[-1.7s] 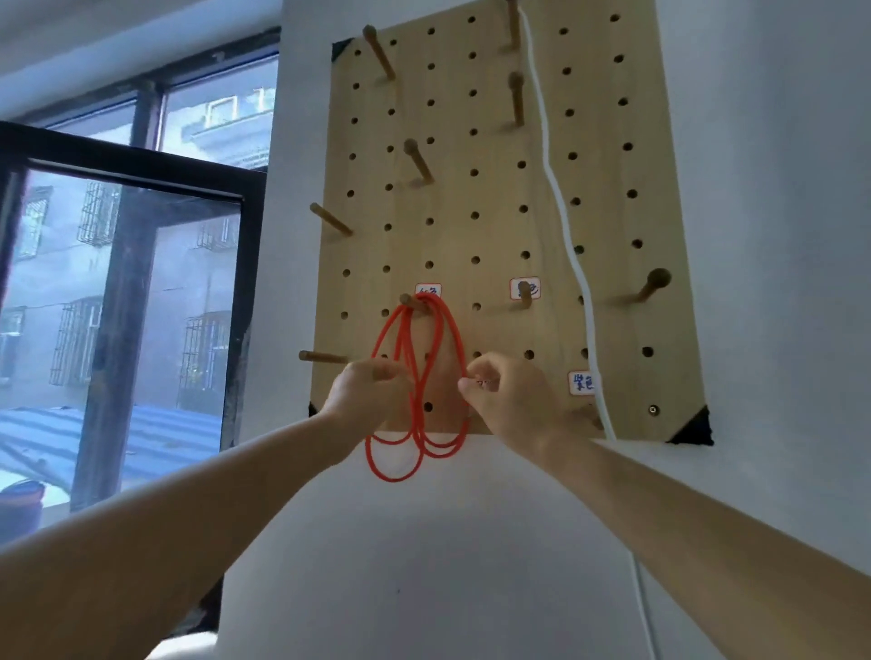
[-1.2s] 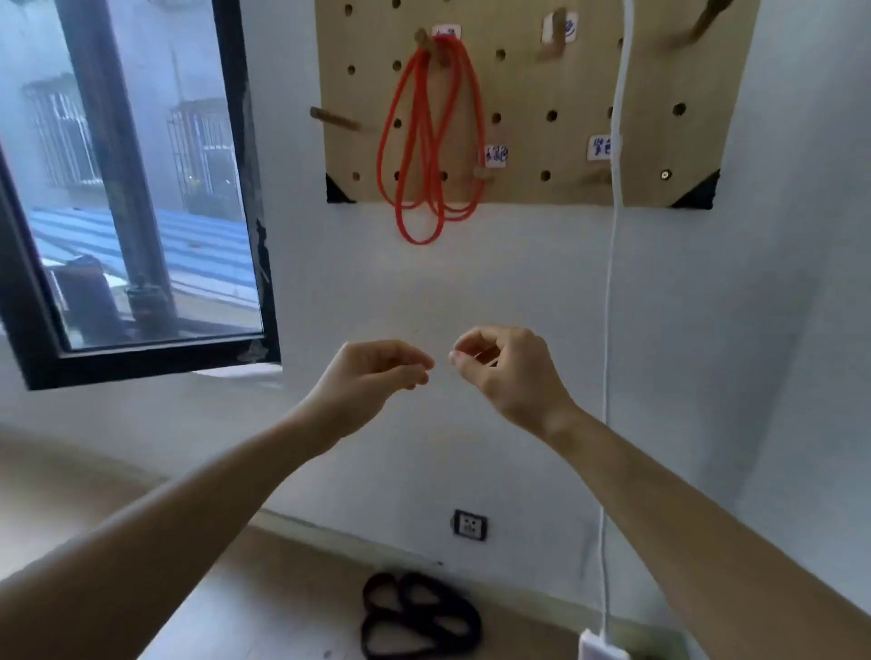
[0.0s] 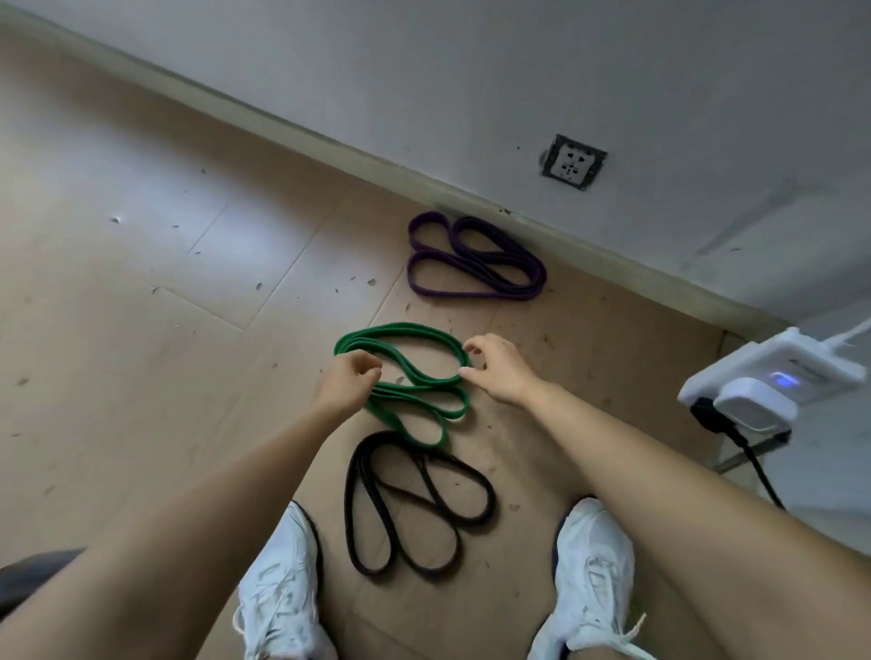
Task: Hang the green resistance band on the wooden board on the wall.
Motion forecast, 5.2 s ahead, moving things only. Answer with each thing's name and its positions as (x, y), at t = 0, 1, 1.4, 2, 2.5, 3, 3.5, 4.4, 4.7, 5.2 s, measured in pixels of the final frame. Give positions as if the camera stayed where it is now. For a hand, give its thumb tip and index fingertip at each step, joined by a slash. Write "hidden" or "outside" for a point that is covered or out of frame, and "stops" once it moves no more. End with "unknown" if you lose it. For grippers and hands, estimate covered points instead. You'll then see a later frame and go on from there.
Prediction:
green resistance band: (408, 378) (393, 385) (411, 378) (466, 302) (499, 254) hidden hidden hidden hidden hidden
left hand: (378, 371)/(382, 368) (373, 369)/(361, 373) (373, 369)/(363, 366) (426, 331)/(423, 312) (512, 206)/(493, 173) unknown
right hand: (459, 372)/(465, 353) (414, 379)/(418, 366) (437, 367)/(443, 350) (524, 309)/(513, 300) (568, 276)/(558, 236) unknown

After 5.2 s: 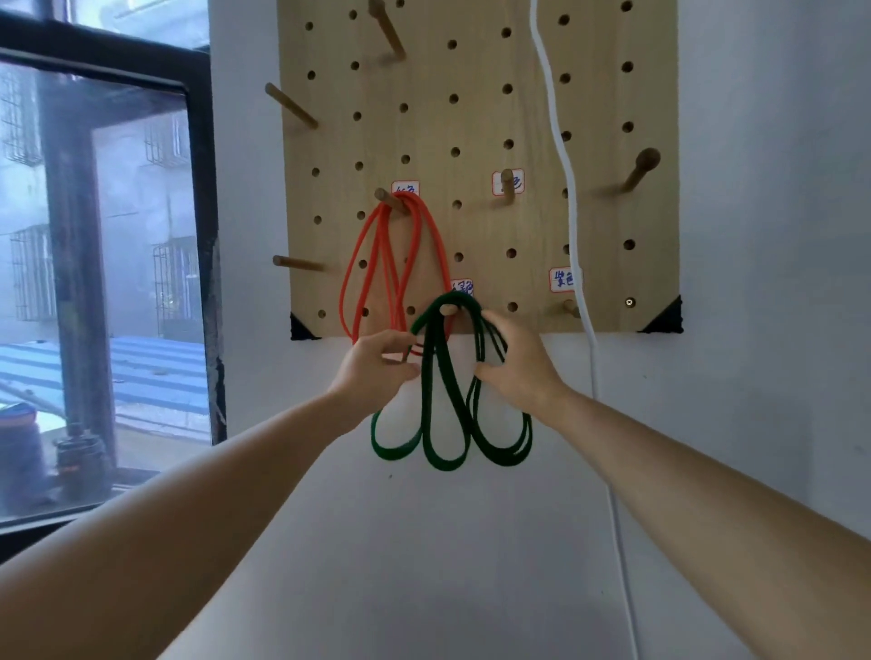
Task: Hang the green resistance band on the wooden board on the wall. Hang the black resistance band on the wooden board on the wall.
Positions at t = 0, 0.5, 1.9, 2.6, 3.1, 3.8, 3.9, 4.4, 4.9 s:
black resistance band: hidden hidden outside outside outside outside outside (488, 492) (495, 327)
left hand: (417, 369)/(417, 343) (379, 637)/(391, 622) outside outside outside outside outside (478, 435)/(480, 449) (470, 234)/(480, 257)
right hand: (469, 367)/(479, 314) (474, 559)/(475, 559) outside outside outside outside (433, 598)/(424, 590) (534, 367)/(524, 367) (539, 204)/(534, 210)

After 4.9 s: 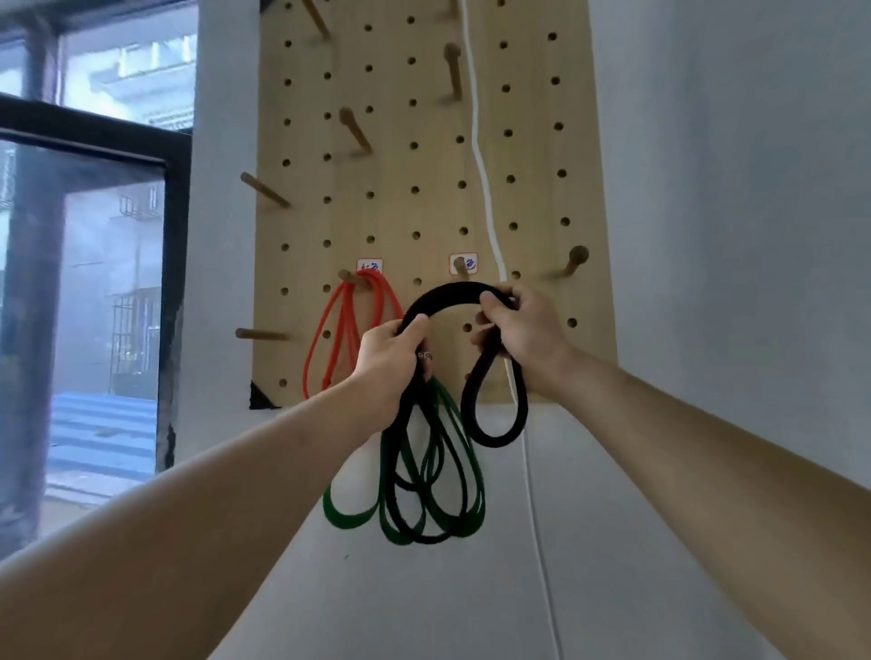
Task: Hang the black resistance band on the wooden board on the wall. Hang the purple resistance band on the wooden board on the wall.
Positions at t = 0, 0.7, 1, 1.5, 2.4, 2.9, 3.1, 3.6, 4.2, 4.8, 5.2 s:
black resistance band: (449, 401) (462, 327) (471, 343) (465, 336) (467, 327) stops
left hand: (423, 318)/(432, 339) (445, 260)/(450, 278) (456, 305)/(430, 289) (438, 325)/(434, 290) (414, 391)/(423, 381) outside outside outside outside outside outside
right hand: (485, 293)/(480, 298) (494, 266)/(477, 273) (479, 302)/(494, 265) (475, 297)/(475, 273) (492, 372)/(486, 338) outside outside outside outside outside outside

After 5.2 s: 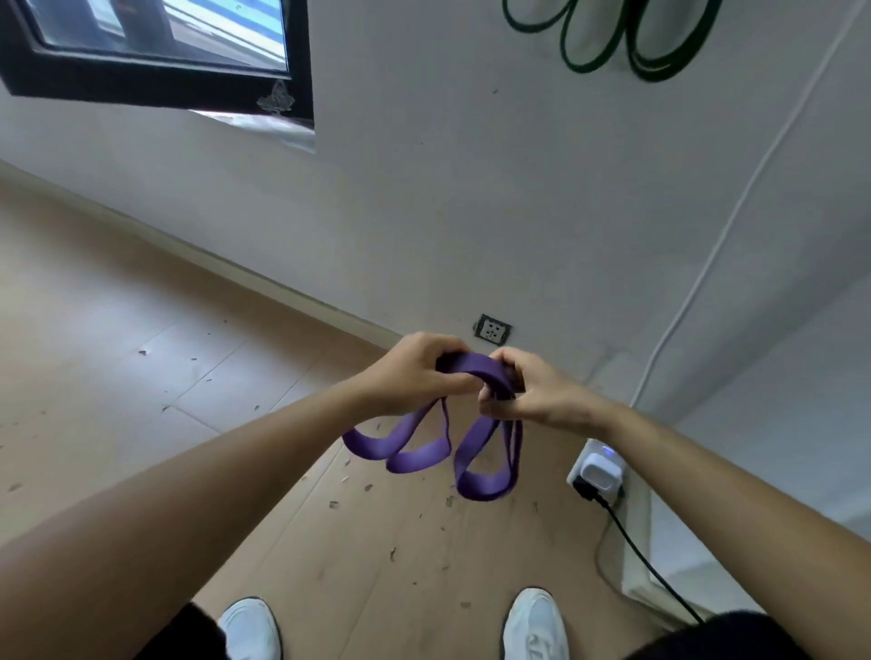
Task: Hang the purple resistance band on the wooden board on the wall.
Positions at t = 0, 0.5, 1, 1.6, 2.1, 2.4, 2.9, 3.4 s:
purple resistance band: (449, 425) (486, 365) (584, 226) (775, 6) outside outside outside outside
left hand: (482, 381)/(475, 375) (478, 283)/(468, 306) (610, 132)/(602, 141) outside outside outside outside outside
right hand: (482, 414)/(482, 385) (542, 320)/(524, 307) (688, 98)/(666, 104) outside outside outside outside outside

